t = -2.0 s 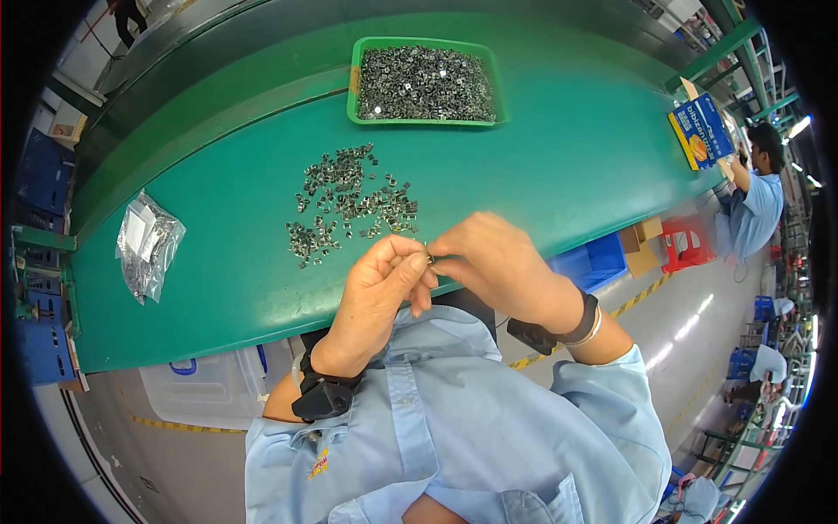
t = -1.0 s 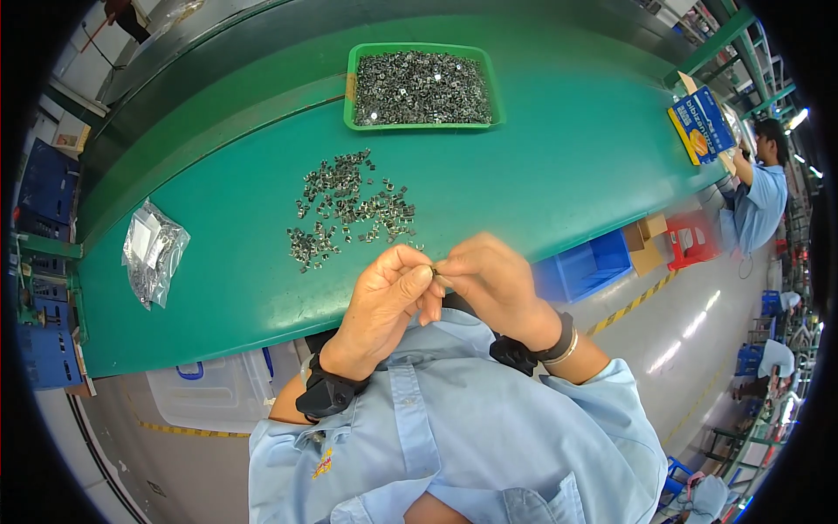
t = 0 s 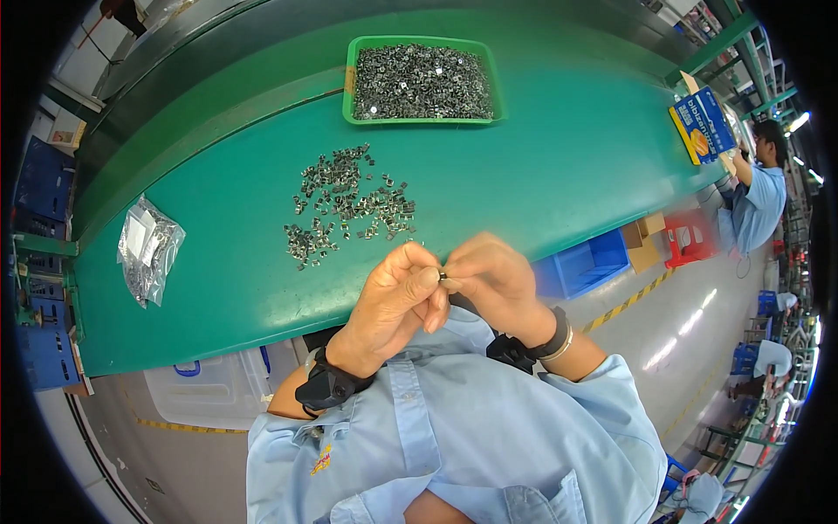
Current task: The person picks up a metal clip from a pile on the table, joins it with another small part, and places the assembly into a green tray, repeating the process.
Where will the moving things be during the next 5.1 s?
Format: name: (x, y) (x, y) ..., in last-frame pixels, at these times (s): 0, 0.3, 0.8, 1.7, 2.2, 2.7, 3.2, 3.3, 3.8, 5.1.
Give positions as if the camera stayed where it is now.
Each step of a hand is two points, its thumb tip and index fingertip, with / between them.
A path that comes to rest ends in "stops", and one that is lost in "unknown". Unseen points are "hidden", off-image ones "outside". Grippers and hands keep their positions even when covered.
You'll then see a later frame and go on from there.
small metal clip: (443, 275) (442, 272) (438, 257) hidden hidden hidden hidden hidden hidden hidden
small metal clip: hidden hidden hidden (411, 198) (419, 254) (423, 263) (427, 266) (427, 269) stops
left hand: (424, 266)/(432, 273) (429, 265)/(431, 272) (417, 262)/(428, 262) (395, 254)/(409, 250) (404, 255)/(420, 251) (406, 260)/(426, 258) (411, 265)/(422, 270) stops
right hand: (447, 282)/(452, 273) (446, 280)/(450, 271) (447, 256)/(449, 250) (424, 205)/(420, 192) (427, 265)/(428, 248) (437, 270)/(438, 257) (434, 276)/(436, 257) (436, 280)/(436, 259) (437, 280)/(443, 268) unknown

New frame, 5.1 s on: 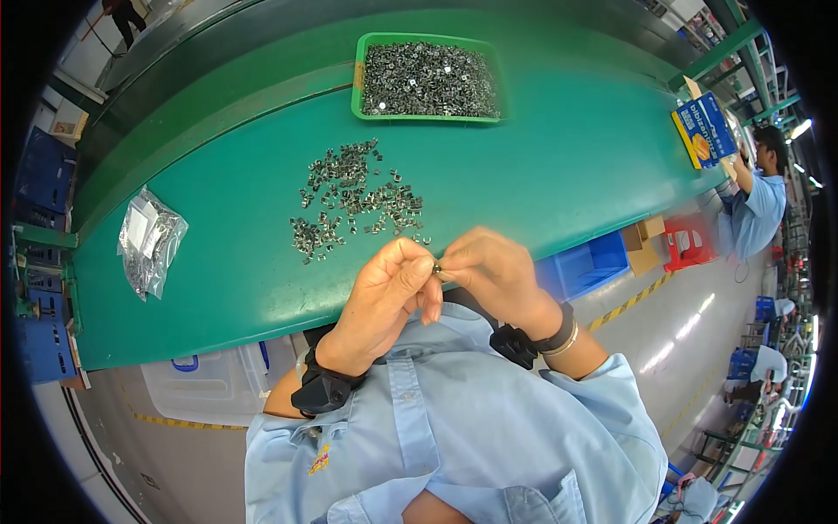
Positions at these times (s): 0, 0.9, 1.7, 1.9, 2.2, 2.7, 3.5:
small metal clip: hidden hidden (419, 232) (419, 239) (421, 246) (424, 255) (429, 265)
left hand: (421, 257)/(429, 270) (372, 245)/(386, 238) (406, 232)/(419, 227) (401, 235)/(421, 233) (404, 242)/(421, 243) (410, 249)/(417, 256) (411, 255)/(422, 263)

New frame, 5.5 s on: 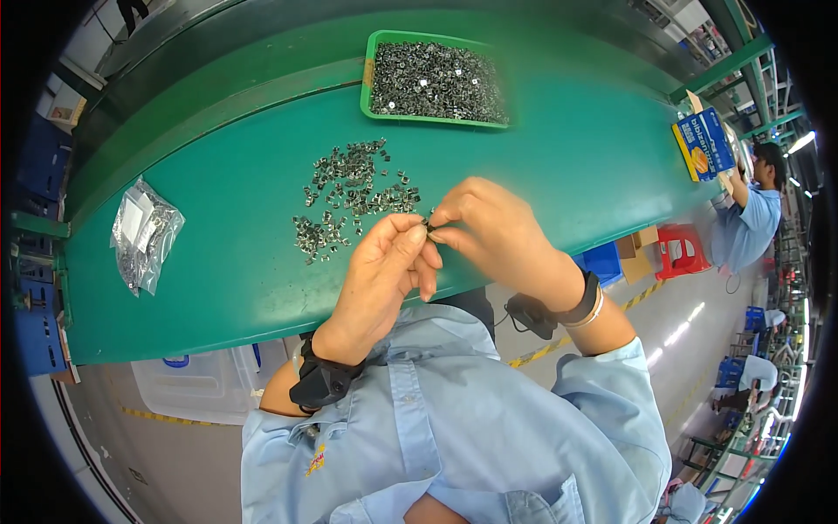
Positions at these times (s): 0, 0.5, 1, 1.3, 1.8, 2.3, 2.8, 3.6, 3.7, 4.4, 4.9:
small metal clip: (428, 227) (435, 234) (437, 244) (436, 252) (443, 262) (443, 268) (440, 258) hidden hidden hidden hidden
small metal clip: hidden (434, 212) (434, 212) (434, 212) (434, 212) (434, 212) (434, 212) (425, 216) (427, 215) (436, 247) (436, 252)
left hand: (416, 229)/(429, 229) (419, 227)/(434, 231) (422, 243)/(436, 246) (422, 248)/(432, 251) (428, 253)/(431, 264) (424, 258)/(434, 267) (425, 257)/(432, 260) (411, 254)/(425, 250) (411, 255)/(425, 250) (422, 248)/(437, 246) (424, 246)/(437, 252)
right hand: (443, 235)/(444, 223) (444, 238)/(448, 224) (445, 250)/(451, 238) (443, 260)/(448, 246) (447, 267)/(451, 256) (446, 275)/(454, 265) (447, 262)/(454, 254) (439, 214)/(448, 204) (438, 215)/(448, 205) (446, 258)/(445, 243) (443, 262)/(447, 245)

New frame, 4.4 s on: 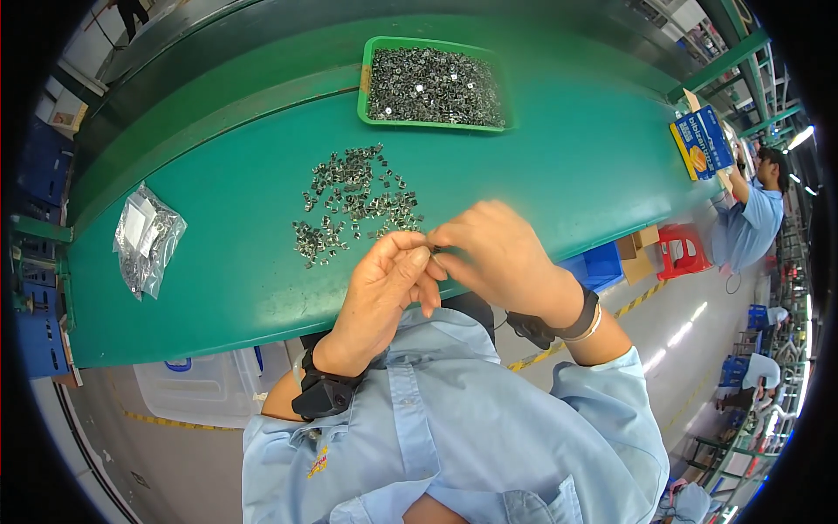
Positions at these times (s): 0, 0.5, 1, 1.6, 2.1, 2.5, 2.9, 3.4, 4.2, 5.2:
small metal clip: (432, 249) (432, 255) (437, 256) (436, 259) (439, 265) (444, 276) (446, 278) (447, 279) (463, 94) hidden
left hand: (419, 251)/(433, 248) (420, 249)/(433, 254) (424, 257)/(429, 251) (423, 259)/(431, 253) (425, 260)/(433, 264) (432, 271)/(432, 275) (428, 267)/(436, 278) (432, 268)/(434, 277) (385, 243)/(400, 244) (412, 250)/(425, 252)
right hand: (442, 260)/(441, 245) (439, 265)/(443, 247) (446, 266)/(447, 249) (445, 266)/(450, 252) (445, 272)/(451, 260) (450, 282)/(454, 272) (449, 286)/(456, 275) (449, 286)/(455, 277) (471, 102)/(471, 98) (436, 261)/(437, 245)

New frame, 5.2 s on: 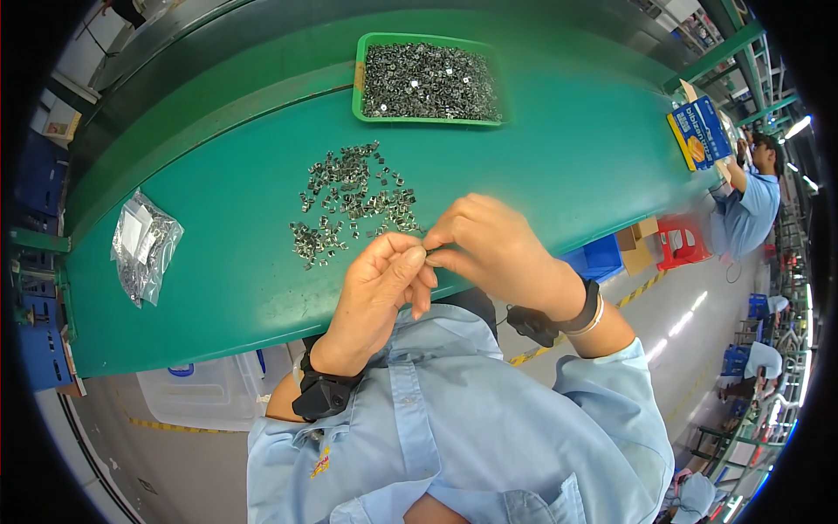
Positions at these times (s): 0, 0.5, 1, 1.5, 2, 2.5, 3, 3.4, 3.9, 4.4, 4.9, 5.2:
small metal clip: (427, 252) (428, 260) (432, 268) (447, 269) (444, 274) (444, 268) hidden hidden hidden hidden hidden hidden
small metal clip: (431, 245) (431, 245) (431, 245) (431, 245) (431, 245) (431, 245) (431, 245) (431, 245) (435, 260) (442, 263) (443, 266) (447, 273)
left hand: (412, 248)/(425, 249) (413, 255)/(427, 259) (417, 261)/(427, 267) (431, 264)/(440, 273) (429, 264)/(433, 274) (425, 258)/(432, 268) (386, 245)/(401, 240) (386, 246)/(402, 243) (419, 258)/(431, 258) (426, 260)/(438, 262) (430, 262)/(439, 263) (433, 271)/(438, 273)
right hand: (437, 259)/(437, 243) (439, 268)/(443, 254) (438, 274)/(443, 260) (452, 276)/(459, 267) (448, 280)/(453, 271) (446, 274)/(453, 267) (470, 85)/(472, 83) (443, 249)/(450, 235) (447, 265)/(451, 252) (451, 270)/(455, 259) (451, 271)/(456, 260) (455, 280)/(460, 267)

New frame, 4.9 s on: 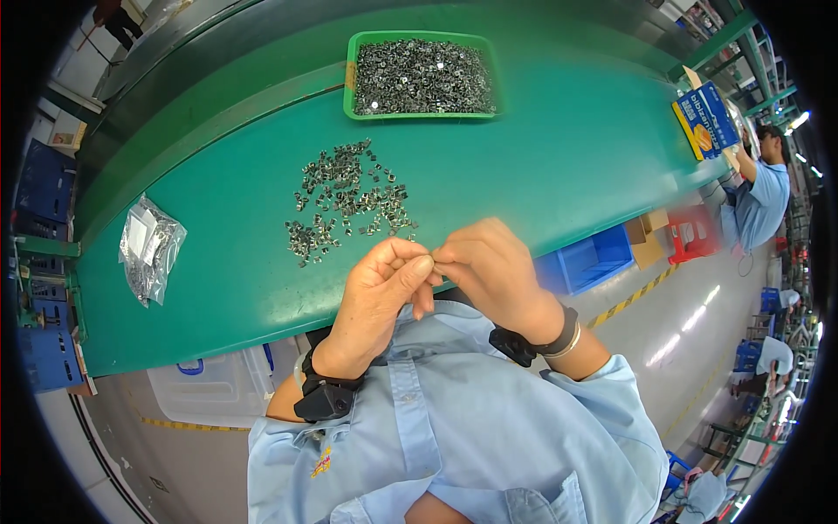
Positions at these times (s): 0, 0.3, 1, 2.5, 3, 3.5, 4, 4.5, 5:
small metal clip: (433, 261) (436, 267) (442, 271) (455, 181) hidden hidden hidden hidden hidden
small metal clip: hidden hidden hidden hidden hidden (415, 197) (422, 228) (430, 242) (434, 255)
left hand: (419, 257)/(430, 258) (422, 266)/(429, 268) (426, 264)/(432, 269) (421, 261)/(428, 258) (412, 272)/(422, 272) (405, 261)/(418, 261) (407, 230)/(423, 229) (419, 245)/(423, 241) (420, 254)/(430, 253)
right hand: (443, 265)/(445, 254) (446, 275)/(449, 262) (451, 277)/(455, 269) (464, 187)/(466, 178) (425, 196)/(422, 184) (430, 202)/(428, 191) (434, 233)/(431, 216) (443, 249)/(440, 232) (444, 261)/(445, 250)

